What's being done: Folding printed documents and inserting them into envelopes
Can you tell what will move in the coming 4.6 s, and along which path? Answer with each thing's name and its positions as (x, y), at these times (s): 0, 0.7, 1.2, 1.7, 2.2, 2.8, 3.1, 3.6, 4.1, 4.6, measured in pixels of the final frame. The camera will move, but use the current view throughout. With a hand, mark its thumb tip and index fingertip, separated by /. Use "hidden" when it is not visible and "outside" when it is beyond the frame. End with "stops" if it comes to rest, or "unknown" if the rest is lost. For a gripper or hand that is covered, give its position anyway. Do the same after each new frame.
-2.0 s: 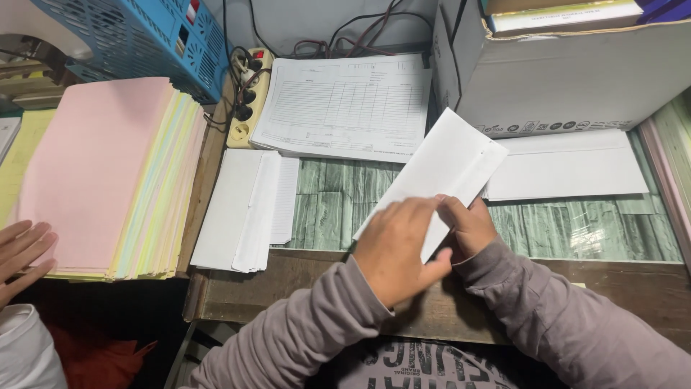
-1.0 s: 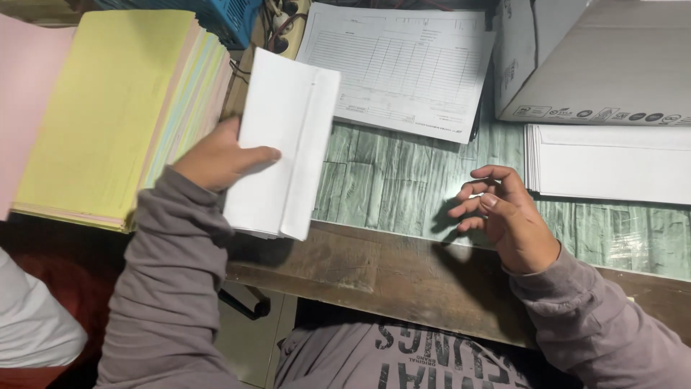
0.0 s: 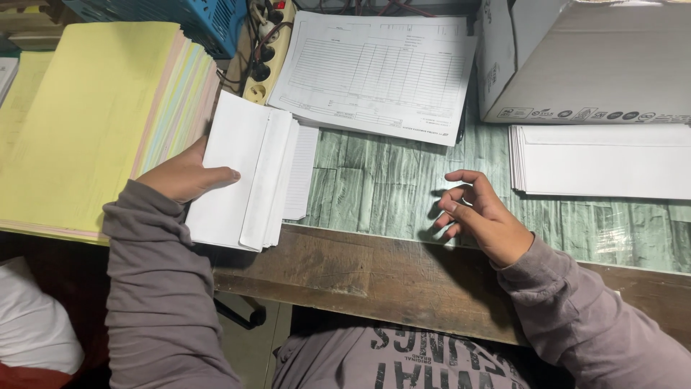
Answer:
printed form sheet with a table: (374, 76) (374, 76) (374, 76) (370, 78) (382, 108) (467, 137) (468, 142) (443, 218) (440, 222) (415, 220)
left hand: (241, 172)/(230, 148) (213, 174)/(142, 130) (393, 144)/(403, 122) (392, 141)/(399, 127) (413, 155)/(415, 156) (332, 161)/(368, 133) (343, 133)/(288, 82) (356, 166)/(340, 120) (399, 243)/(407, 192) (391, 239)/(400, 189)
right hand: (448, 203)/(447, 177) (447, 206)/(446, 177) (471, 189)/(466, 174) (467, 188)/(462, 174) (481, 175)/(519, 119) (554, 169)/(559, 153) (610, 149)/(626, 123) (522, 187)/(552, 148) (533, 174)/(555, 156) (479, 213)/(472, 194)

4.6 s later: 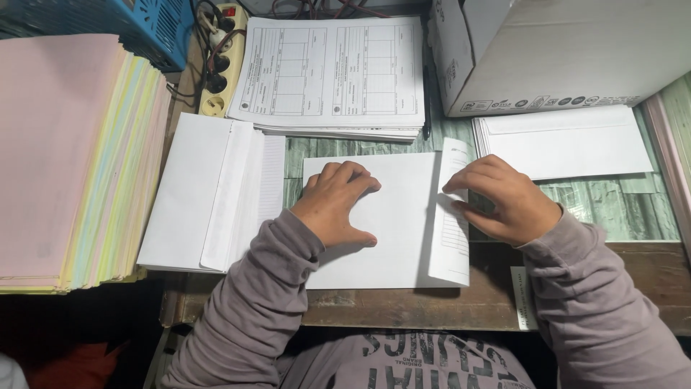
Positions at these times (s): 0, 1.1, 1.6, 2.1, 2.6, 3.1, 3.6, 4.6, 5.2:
printed form sheet with a table: (394, 221) (385, 221) (384, 223) (384, 223) (385, 222) (384, 221) (383, 222) (377, 223) (378, 225)
left hand: (372, 242)/(375, 191) (371, 243)/(374, 190) (372, 243)/(374, 190) (372, 243)/(374, 191) (372, 243)/(374, 191) (373, 243)/(377, 181) (405, 262)/(400, 180) (415, 285)/(407, 175) (420, 284)/(407, 177)
right hand: (455, 206)/(445, 188) (416, 245)/(410, 202) (414, 248)/(412, 213) (411, 249)/(410, 212) (410, 250)/(409, 212) (410, 250)/(408, 212) (410, 249)/(408, 210) (448, 303)/(444, 280) (431, 252)/(444, 213)

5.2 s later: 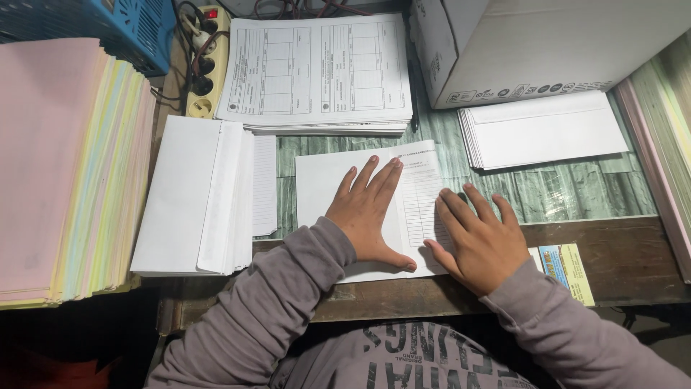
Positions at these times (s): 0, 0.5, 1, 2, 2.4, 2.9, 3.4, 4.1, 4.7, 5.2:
printed form sheet with a table: (376, 214) (375, 214) (376, 214) (376, 213) (376, 213) (375, 213) (376, 213) (377, 210) (427, 171) (400, 204)
left hand: (420, 270)/(400, 167) (418, 271)/(401, 171) (419, 269)/(401, 171) (413, 273)/(400, 167) (419, 271)/(400, 171) (418, 270)/(399, 171) (414, 273)/(400, 167) (418, 265)/(405, 162) (323, 203)/(313, 153) (378, 184)/(370, 178)
right hand: (429, 239)/(439, 200) (408, 225)/(409, 183) (403, 194)/(427, 153) (453, 303)/(453, 265) (429, 231)/(433, 193) (425, 214)/(431, 179) (443, 317)/(453, 299) (421, 189)/(441, 117) (475, 190)/(487, 151) (454, 209)/(460, 194)

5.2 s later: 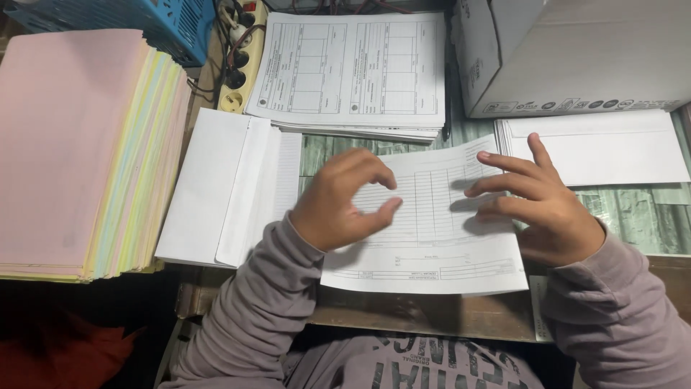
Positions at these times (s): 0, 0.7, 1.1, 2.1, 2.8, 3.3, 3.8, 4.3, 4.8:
printed form sheet with a table: (421, 221) (414, 212) (409, 213) (405, 212) stops
left hand: (399, 200)/(392, 192) (401, 249)/(406, 195) (406, 209)/(395, 145) (410, 244)/(404, 170) (408, 245)/(403, 172) (403, 253)/(398, 171) (407, 245)/(403, 170) (410, 256)/(402, 171) (410, 258)/(402, 171)
right hand: (479, 231)/(486, 216) (444, 220)/(447, 177) (424, 230)/(416, 204) (437, 238)/(434, 175) (441, 239)/(437, 175) (440, 239)/(438, 177) (442, 240)/(442, 177) (443, 248)/(441, 179) (443, 250)/(441, 179)

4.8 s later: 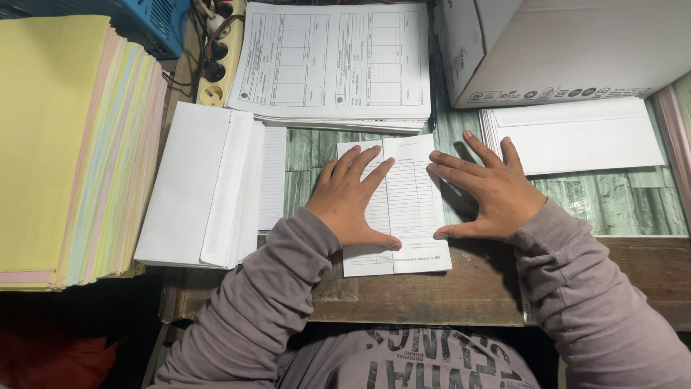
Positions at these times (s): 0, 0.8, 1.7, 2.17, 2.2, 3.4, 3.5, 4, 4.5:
printed form sheet with a table: (393, 205) (394, 206) (396, 206) (398, 205) (399, 204) (393, 206) (394, 205) (415, 205) (414, 210)
left hand: (401, 250)/(390, 163) (404, 261)/(391, 161) (404, 270)/(391, 161) (405, 278)/(390, 158) (406, 277)/(390, 157) (376, 188)/(350, 160) (379, 184)/(357, 166) (407, 205)/(406, 194) (410, 229)/(412, 185)
right hand: (434, 240)/(430, 169) (447, 191)/(429, 157) (449, 203)/(442, 178) (423, 186)/(429, 138) (424, 187)/(433, 136) (437, 210)/(426, 188) (427, 217)/(421, 188) (435, 222)/(429, 194) (436, 234)/(434, 169)

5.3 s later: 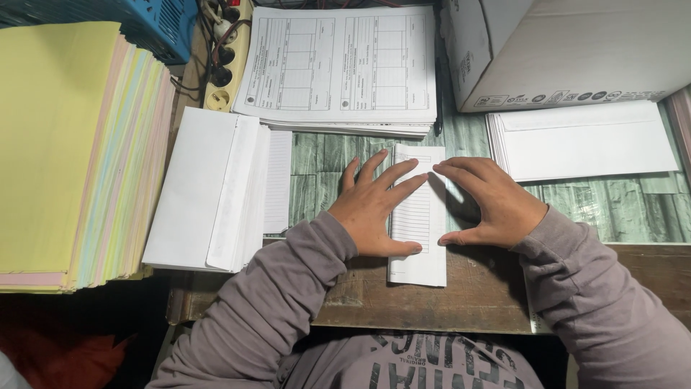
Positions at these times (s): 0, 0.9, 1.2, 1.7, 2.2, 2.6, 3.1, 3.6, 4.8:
left hand: (420, 252)/(425, 181) (421, 260)/(422, 177) (422, 261)/(417, 172) (422, 262)/(415, 169) (424, 260)/(415, 170) (424, 261)/(416, 169) (424, 262)/(404, 160) (414, 245)/(397, 158) (379, 204)/(396, 158)
right hand: (437, 245)/(435, 168) (427, 248)/(422, 198) (421, 234)/(419, 208) (437, 217)/(437, 183) (442, 236)/(442, 175) (440, 235)/(439, 175) (419, 225)/(417, 204) (418, 226)/(416, 204) (424, 271)/(393, 248)

